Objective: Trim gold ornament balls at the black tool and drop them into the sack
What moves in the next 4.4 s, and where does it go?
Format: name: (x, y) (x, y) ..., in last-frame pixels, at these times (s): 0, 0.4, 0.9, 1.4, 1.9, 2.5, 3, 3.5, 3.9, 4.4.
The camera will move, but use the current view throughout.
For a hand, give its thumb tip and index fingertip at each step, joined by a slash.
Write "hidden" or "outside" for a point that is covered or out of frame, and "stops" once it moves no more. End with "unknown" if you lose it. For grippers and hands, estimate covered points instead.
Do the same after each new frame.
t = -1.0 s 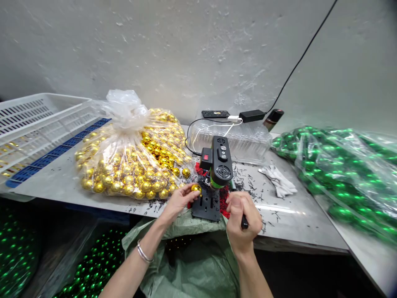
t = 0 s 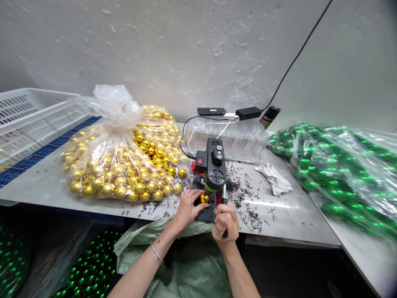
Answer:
black trimming press lever: (225, 218) (224, 219) (233, 217) (233, 217) (233, 218) (227, 220) (225, 218) (233, 217) (233, 218) (240, 212)
gold ornament ball: (204, 198) (204, 199) (188, 270) hidden hidden hidden hidden hidden hidden hidden
gold ornament ball: (182, 173) (182, 173) (182, 173) (186, 180) (200, 194) (204, 199) (204, 198) (185, 245) hidden hidden
gold ornament ball: hidden hidden hidden hidden hidden hidden hidden hidden (181, 166) (198, 194)
left hand: (208, 202)/(205, 192) (207, 202)/(205, 191) (186, 188)/(190, 181) (190, 180)/(189, 175) (202, 195)/(200, 186) (205, 202)/(204, 192) (205, 201)/(203, 192) (187, 188)/(188, 182) (185, 170)/(184, 167) (201, 197)/(199, 189)
right hand: (222, 219)/(215, 224) (222, 216)/(216, 225) (227, 206)/(223, 222) (227, 207)/(222, 222) (226, 208)/(221, 222) (223, 214)/(217, 225) (221, 217)/(215, 225) (227, 206)/(222, 220) (227, 208)/(222, 222) (232, 200)/(227, 216)

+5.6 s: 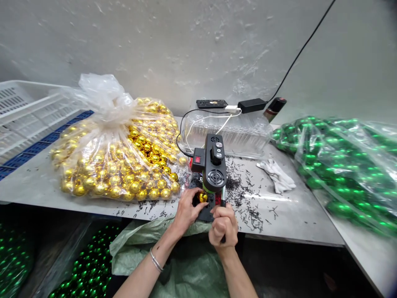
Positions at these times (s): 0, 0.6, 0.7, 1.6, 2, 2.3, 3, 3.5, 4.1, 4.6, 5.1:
black trimming press lever: (223, 220) (236, 222) (234, 222) (230, 221) (231, 222) (235, 222) (232, 223) (224, 221) (228, 224) stops
gold ornament ball: (203, 197) (198, 200) (195, 225) hidden hidden hidden hidden hidden hidden hidden hidden
gold ornament ball: hidden hidden hidden (174, 171) (181, 188) (189, 193) (202, 199) (203, 198) (201, 202) (177, 280) hidden
left hand: (204, 200)/(202, 192) (201, 208)/(198, 198) (199, 231)/(197, 217) (180, 173)/(180, 165) (183, 181)/(184, 180) (192, 188)/(189, 180) (204, 200)/(203, 191) (206, 201)/(203, 191) (205, 201)/(204, 191) (178, 184)/(184, 177) (180, 196)/(182, 191)
right hand: (220, 223)/(213, 228) (230, 213)/(223, 230) (228, 213)/(223, 231) (225, 213)/(221, 231) (226, 212)/(222, 229) (228, 210)/(223, 227) (226, 213)/(220, 229) (220, 221)/(213, 228) (226, 216)/(218, 228) stops

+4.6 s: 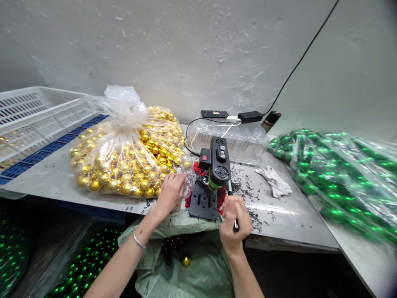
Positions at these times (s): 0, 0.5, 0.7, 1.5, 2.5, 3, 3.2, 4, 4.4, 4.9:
black trimming press lever: (233, 214) (231, 213) (231, 214) (236, 212) (232, 214) (226, 216) (223, 216) (235, 213) stops
gold ornament ball: hidden (184, 191) (184, 185) (194, 191) (207, 196) (207, 194) (207, 196) (181, 243) hidden hidden
gold ornament ball: hidden hidden hidden hidden hidden hidden hidden hidden (180, 171) (189, 183)
left hand: (184, 184)/(189, 178) (184, 196)/(186, 191) (186, 190)/(187, 183) (197, 191)/(194, 185) (208, 201)/(208, 192) (208, 201)/(208, 193) (208, 201)/(207, 192) (179, 173)/(179, 175) (184, 175)/(184, 165) (189, 183)/(190, 177)
right hand: (230, 205)/(224, 219) (228, 206)/(223, 220) (227, 207)/(222, 220) (231, 202)/(226, 216) (227, 209)/(222, 222) (223, 216)/(216, 221) (220, 216)/(214, 221) (231, 204)/(225, 219) stops

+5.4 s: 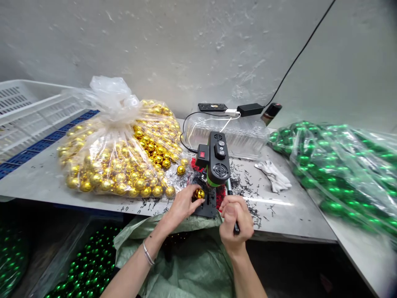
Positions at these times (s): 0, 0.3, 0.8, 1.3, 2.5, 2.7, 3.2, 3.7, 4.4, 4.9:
gold ornament ball: (181, 171) (181, 171) (181, 171) (181, 171) (201, 191) (203, 193) (205, 193) (204, 194) hidden hidden
gold ornament ball: (184, 162) (184, 162) (184, 162) (184, 162) (184, 162) (184, 162) (184, 162) (184, 162) (183, 164) (185, 178)
left hand: (201, 200)/(201, 190) (205, 198)/(204, 188) (208, 199)/(206, 189) (208, 198)/(207, 188) (204, 195)/(201, 186) (205, 197)/(203, 187) (207, 199)/(205, 189) (207, 199)/(205, 189) (183, 168)/(183, 168) (186, 177)/(188, 176)
right hand: (229, 205)/(222, 218) (228, 206)/(222, 219) (223, 212)/(217, 220) (224, 211)/(218, 220) (231, 202)/(225, 217) (230, 203)/(225, 218) (223, 216)/(216, 221) (234, 202)/(225, 214) (230, 204)/(224, 219) (228, 205)/(223, 220)

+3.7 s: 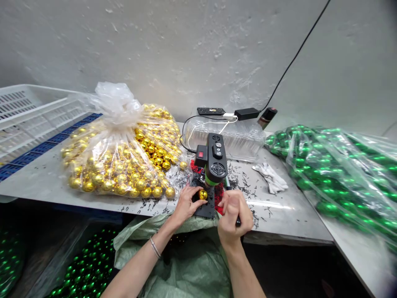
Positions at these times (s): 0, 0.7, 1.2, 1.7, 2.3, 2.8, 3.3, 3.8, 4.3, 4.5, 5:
black trimming press lever: (234, 209) (230, 211) (230, 211) (230, 211) (224, 213) (228, 213) (231, 210) (230, 211) stops
gold ornament ball: (183, 166) (183, 165) (184, 178) (202, 195) (205, 192) (204, 194) (184, 258) hidden hidden hidden hidden
gold ornament ball: hidden hidden hidden hidden hidden hidden hidden (186, 179) (199, 190) stops
left hand: (206, 199)/(204, 190) (182, 169)/(182, 169) (186, 177)/(187, 176) (203, 199)/(200, 190) (204, 198)/(203, 189) (205, 198)/(204, 190) (174, 172)/(175, 169) (189, 177)/(189, 173) (201, 194)/(199, 185) stops
right hand: (230, 200)/(222, 211) (227, 202)/(221, 216) (225, 203)/(221, 217) (224, 204)/(219, 215) (221, 211)/(214, 218) (225, 206)/(219, 217) (226, 202)/(221, 215) (225, 203)/(220, 216) (221, 205)/(218, 217) stops

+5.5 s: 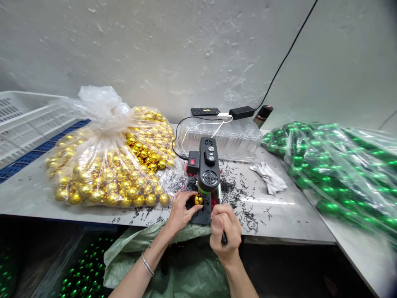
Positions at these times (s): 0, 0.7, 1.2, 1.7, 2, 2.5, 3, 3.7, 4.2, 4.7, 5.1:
black trimming press lever: (222, 223) (219, 223) (224, 221) (224, 219) (224, 220) (222, 219) (223, 221) (222, 220) (218, 220) (229, 215) (225, 219)
gold ornament ball: (198, 199) (199, 200) (199, 199) (192, 251) hidden hidden hidden hidden hidden hidden hidden
gold ornament ball: hidden hidden hidden hidden hidden hidden (181, 198) (198, 205) (197, 202) (195, 211) (174, 279)
left hand: (200, 203)/(198, 194) (201, 204)/(199, 196) (201, 202)/(199, 194) (193, 259)/(197, 241) (167, 183)/(170, 178) (163, 168)/(167, 165) (184, 190)/(185, 184) (199, 203)/(199, 193) (200, 203)/(199, 194) (197, 212)/(197, 200) (178, 197)/(183, 189)
right hand: (216, 217)/(212, 230) (215, 224)/(209, 228) (220, 214)/(213, 227) (220, 211)/(213, 224) (219, 211)/(213, 223) (219, 211)/(211, 224) (218, 213)/(212, 226) (217, 214)/(210, 225) (216, 221)/(208, 227) (223, 207)/(214, 218) (220, 210)/(212, 223)

